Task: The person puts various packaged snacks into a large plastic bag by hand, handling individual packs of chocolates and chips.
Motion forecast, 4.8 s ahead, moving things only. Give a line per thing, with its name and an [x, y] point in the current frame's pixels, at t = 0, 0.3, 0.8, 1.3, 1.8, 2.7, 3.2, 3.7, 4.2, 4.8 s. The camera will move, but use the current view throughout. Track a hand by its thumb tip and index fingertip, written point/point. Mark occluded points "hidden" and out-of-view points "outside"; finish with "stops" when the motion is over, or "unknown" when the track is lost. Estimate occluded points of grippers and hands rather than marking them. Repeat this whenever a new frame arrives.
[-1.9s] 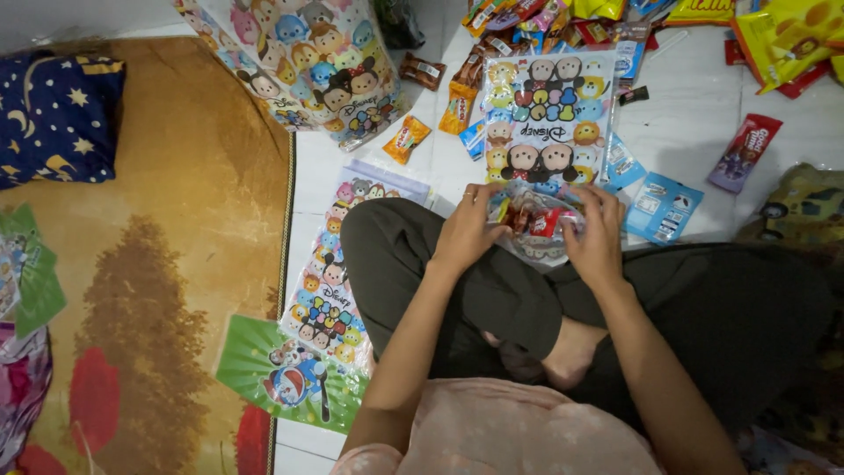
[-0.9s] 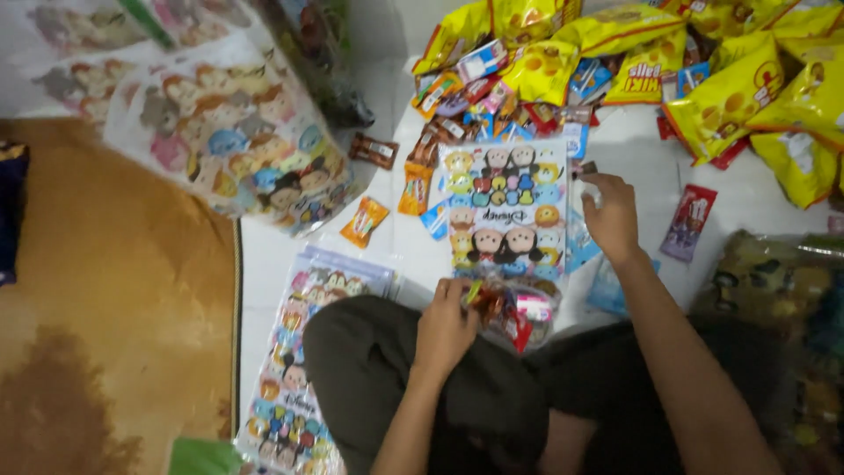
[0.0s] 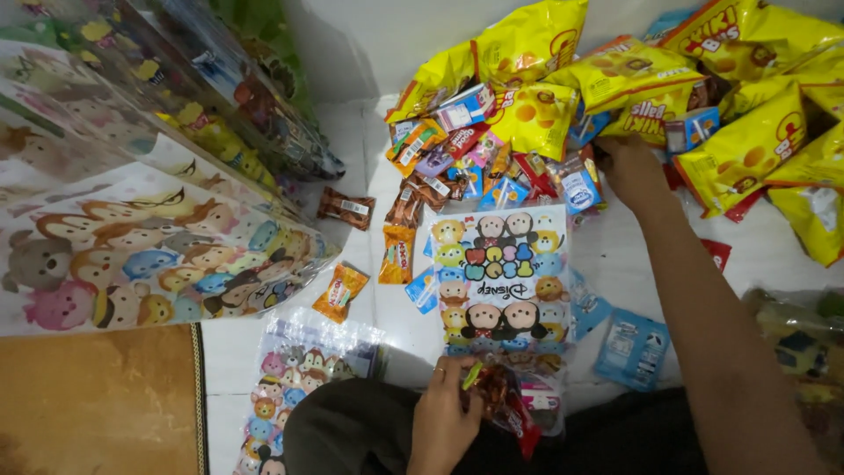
Disney Tsum Tsum plastic bag: [501, 306] [503, 307] [505, 321] [502, 326] [504, 326] [504, 329] [506, 319] [507, 323] [509, 312] [513, 345]
small pink wrapped candy: hidden [612, 205] [591, 232] [519, 381] [510, 359] hidden hidden hidden hidden hidden
bunch of red, brown and pink snack packs: [509, 397] [511, 396] [516, 413] [504, 414] [503, 406] [506, 409] [516, 398] [516, 408] [514, 384] [524, 394]
left hand: [476, 392]/[474, 366] [478, 393]/[479, 362] [475, 402]/[474, 373] [471, 414]/[470, 382] [472, 420]/[471, 389] [472, 425]/[471, 393] [459, 410]/[465, 401] [465, 425]/[461, 413] [449, 398]/[450, 398] [438, 414]/[440, 418]
right hand: [602, 161]/[592, 142] [612, 202]/[615, 195] [583, 228]/[588, 227] [516, 389]/[511, 366] [511, 366]/[510, 356] [527, 372]/[504, 363] [583, 376]/[579, 366] [570, 393]/[566, 374] [571, 368]/[572, 365] [606, 376]/[611, 375]

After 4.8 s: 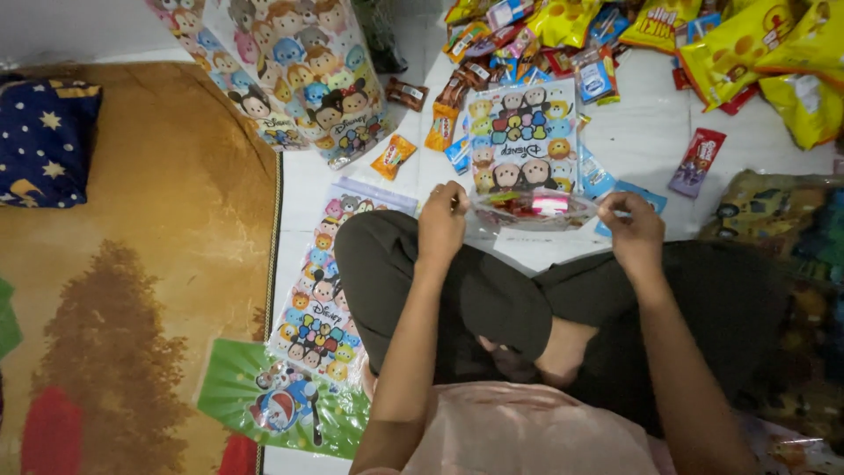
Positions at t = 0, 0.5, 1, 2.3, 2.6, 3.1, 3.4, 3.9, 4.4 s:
Disney Tsum Tsum plastic bag: [525, 161] [555, 156] [541, 191] [563, 127] [549, 113] [554, 116] [548, 119] [540, 139] [541, 145]
left hand: [462, 203]/[463, 203] [431, 108]/[425, 120] [450, 125]/[447, 134] [520, 223]/[509, 184] [523, 231]/[511, 184] [518, 219]/[498, 176] [525, 232]/[508, 177] [523, 228]/[501, 187] [507, 220]/[490, 180]
right hand: [601, 208]/[604, 205] [743, 92]/[750, 101] [664, 141]/[677, 127] [558, 210]/[542, 214] [552, 225]/[547, 202] [557, 203]/[550, 206] [554, 205]/[544, 207] [551, 214]/[536, 207] [553, 196]/[553, 209]

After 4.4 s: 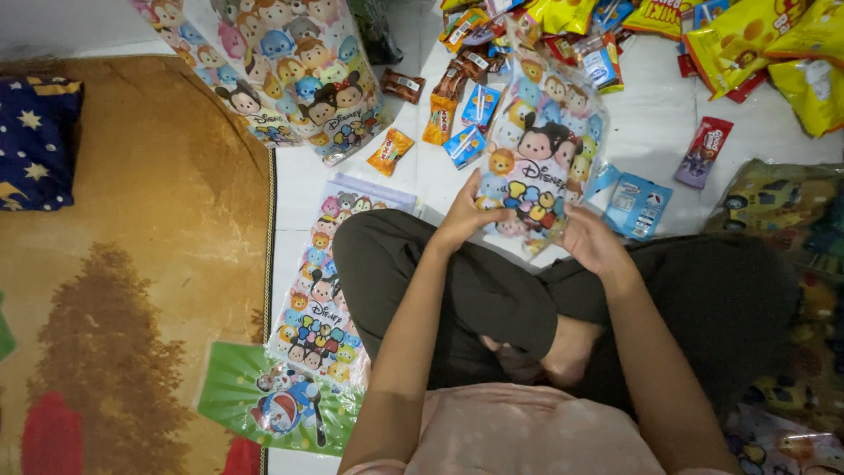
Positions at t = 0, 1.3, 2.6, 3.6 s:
Disney Tsum Tsum plastic bag: [545, 139] [534, 135] [531, 170] [510, 180]
left hand: [509, 217]/[491, 174] [515, 202]/[487, 180] [521, 236]/[519, 185] [475, 166]/[473, 170]
right hand: [557, 192]/[557, 205] [550, 187]/[552, 196] [581, 179]/[532, 178] [508, 242]/[525, 217]

